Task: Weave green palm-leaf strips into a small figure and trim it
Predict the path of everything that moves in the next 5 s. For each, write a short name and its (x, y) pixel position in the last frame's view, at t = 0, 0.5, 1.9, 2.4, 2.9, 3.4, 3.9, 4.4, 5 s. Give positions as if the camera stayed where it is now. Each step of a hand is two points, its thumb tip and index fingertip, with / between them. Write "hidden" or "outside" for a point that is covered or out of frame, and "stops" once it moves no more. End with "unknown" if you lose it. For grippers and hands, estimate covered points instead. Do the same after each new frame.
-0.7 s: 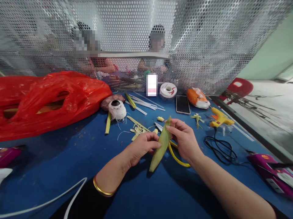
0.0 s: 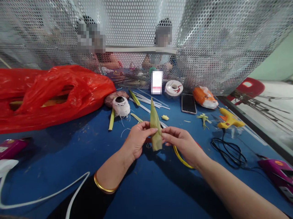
left hand: (159, 129)/(157, 127) (163, 136)/(162, 130) (161, 136)/(161, 131) (161, 137)/(161, 132) (160, 140)/(161, 134) (159, 139)/(161, 135) (159, 139)/(161, 135) (160, 130)/(157, 126) (164, 131)/(163, 132)
right hand: (160, 134)/(160, 135) (161, 135)/(162, 136) (162, 135)/(161, 137) (165, 138)/(164, 142) (164, 140)/(164, 142) (164, 138)/(165, 143) (164, 138)/(165, 144) (162, 137)/(161, 139) (162, 133)/(163, 135)

